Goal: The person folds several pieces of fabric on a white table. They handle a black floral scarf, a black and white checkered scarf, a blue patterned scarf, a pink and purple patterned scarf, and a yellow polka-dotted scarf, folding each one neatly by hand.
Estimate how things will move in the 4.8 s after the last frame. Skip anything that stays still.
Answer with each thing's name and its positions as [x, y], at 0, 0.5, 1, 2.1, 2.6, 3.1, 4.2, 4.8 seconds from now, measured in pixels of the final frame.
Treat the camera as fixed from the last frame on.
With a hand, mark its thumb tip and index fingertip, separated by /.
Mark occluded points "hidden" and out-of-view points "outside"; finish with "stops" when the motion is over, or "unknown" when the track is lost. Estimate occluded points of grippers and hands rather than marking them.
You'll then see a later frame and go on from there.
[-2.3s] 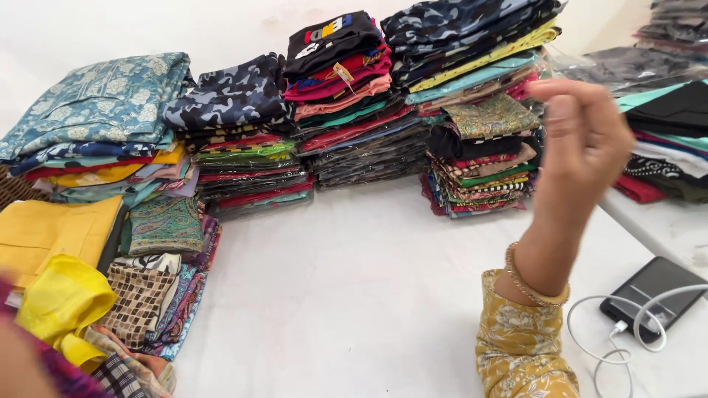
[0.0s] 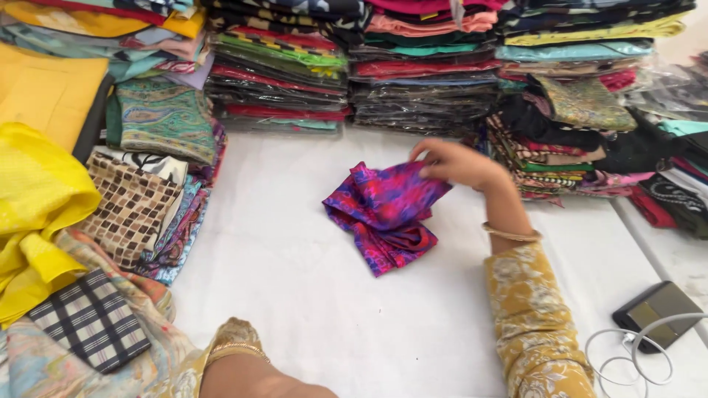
pink and purple patterned scarf: [385, 212] [462, 185] [361, 247] [388, 208] [382, 191] [357, 196] [422, 202] [511, 96]
right hand: [422, 175]/[412, 162] [512, 110]/[521, 97] [459, 180]/[444, 154] [437, 201]/[432, 182] [475, 175]/[472, 155] [430, 253]/[409, 217] [570, 165]/[565, 162] [656, 102]/[672, 96]

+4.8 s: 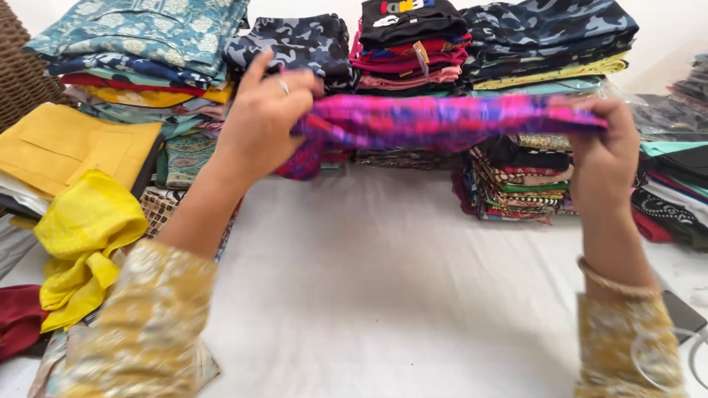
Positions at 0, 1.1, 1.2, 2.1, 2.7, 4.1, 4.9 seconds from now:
pink and purple patterned scarf: [426, 122] [362, 276] [355, 269] [361, 252] [359, 259] [367, 271] [367, 244]
left hand: [306, 127]/[305, 111] [262, 308]/[278, 281] [269, 268]/[280, 241] [289, 225]/[279, 208] [262, 227]/[266, 222] [283, 261]/[275, 248] [407, 282]/[400, 250]
right hand: [569, 120]/[576, 114] [500, 275]/[493, 277] [479, 238]/[474, 238] [437, 229]/[443, 207] [464, 225]/[461, 215] [469, 251]/[473, 246] [449, 192]/[459, 171]

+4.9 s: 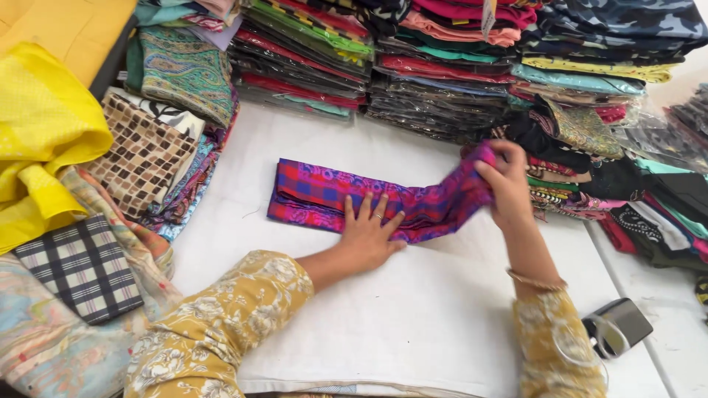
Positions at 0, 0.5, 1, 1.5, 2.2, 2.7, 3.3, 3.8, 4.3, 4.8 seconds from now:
pink and purple patterned scarf: [382, 202] [320, 208] [332, 200] [356, 204] [326, 203] [322, 200] [331, 190] [323, 180] outside [677, 162]
yellow polka-dotted scarf: [46, 142] [46, 142] [46, 142] [46, 142] [46, 142] [46, 142] [46, 142] [10, 95] [257, 3] [355, 171]
left hand: [407, 247]/[403, 213] [392, 276]/[394, 249] [363, 191]/[341, 160] [370, 218]/[350, 184] [384, 290]/[362, 259] [379, 313]/[369, 277] [341, 215]/[334, 182] [39, 126]/outside [268, 55]/[261, 22] [386, 188]/[384, 163]
right hand: [477, 167]/[492, 147] [295, 184]/[290, 163] [387, 177]/[386, 167] [400, 198]/[402, 178] [324, 182]/[320, 166] [323, 172]/[310, 162] [338, 163]/[335, 143] [342, 171]/[344, 158] outside [633, 167]/[653, 157]

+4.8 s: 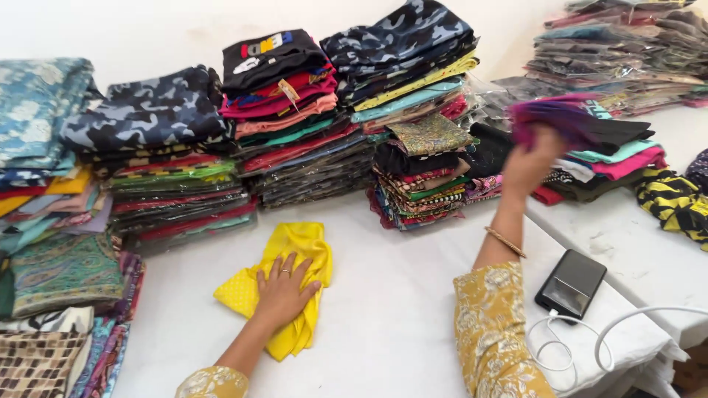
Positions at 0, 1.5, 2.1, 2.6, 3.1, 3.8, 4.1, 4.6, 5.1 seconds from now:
pink and purple patterned scarf: [553, 122] [509, 154] stops
yellow polka-dotted scarf: [282, 285] [286, 291] [292, 326] [284, 293] [277, 301] [244, 317] [270, 324] [254, 296] [254, 279]
left hand: [318, 284]/[309, 259] [316, 278]/[307, 259] [294, 262]/[295, 256] [223, 262]/[219, 256] [256, 258]/[261, 249] [195, 263]/[195, 252] [264, 294]/[275, 284] [108, 249]/[101, 245] [107, 268]/[97, 256]
right hand: [526, 142]/[534, 126] [510, 130]/[512, 122] [290, 269]/[274, 231] [379, 217]/[379, 210] [366, 255]/[343, 215] [352, 237]/[345, 228] [304, 307]/[298, 289] [373, 233]/[368, 227] [386, 198]/[380, 194]

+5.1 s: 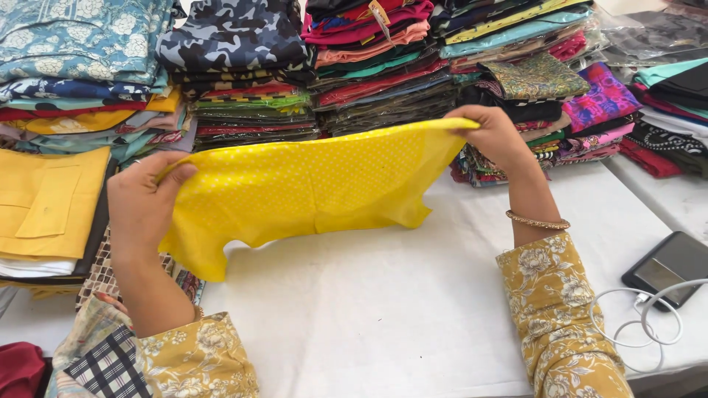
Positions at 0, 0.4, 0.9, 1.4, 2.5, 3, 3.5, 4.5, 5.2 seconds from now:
yellow polka-dotted scarf: [315, 188] [330, 176] [316, 240] [356, 249] [383, 192] [373, 141] [397, 266] [397, 205] [378, 240]
left hand: [191, 165]/[183, 154] [186, 177]/[184, 167] [186, 156]/[193, 140] [348, 188]/[346, 141] [285, 164]/[275, 160] [300, 172]/[297, 169] [317, 304]/[323, 296] [332, 209]/[331, 200] [318, 258]/[330, 260]
right hand: [448, 130]/[441, 126] [492, 81]/[485, 82] [430, 307]/[422, 311] [374, 202]/[371, 190] [462, 111]/[465, 107] [456, 147]/[457, 144] [485, 272]/[482, 270] [457, 197]/[462, 184] [431, 217]/[416, 214]

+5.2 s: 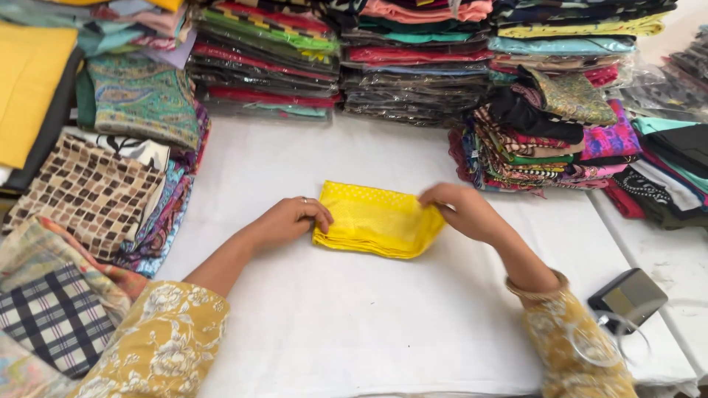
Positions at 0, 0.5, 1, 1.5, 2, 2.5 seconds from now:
yellow polka-dotted scarf: [378, 220] [351, 222] [356, 215] [430, 137] outside [602, 112]
left hand: [307, 224]/[321, 229] [305, 210]/[314, 202] [327, 225]/[326, 213] [329, 220]/[334, 202] [323, 229]/[328, 210] [318, 226]/[322, 208]
right hand: [437, 209]/[424, 203] [334, 217]/[322, 213] [383, 213]/[396, 208] [456, 137]/[455, 129] outside [585, 143]/[574, 127]

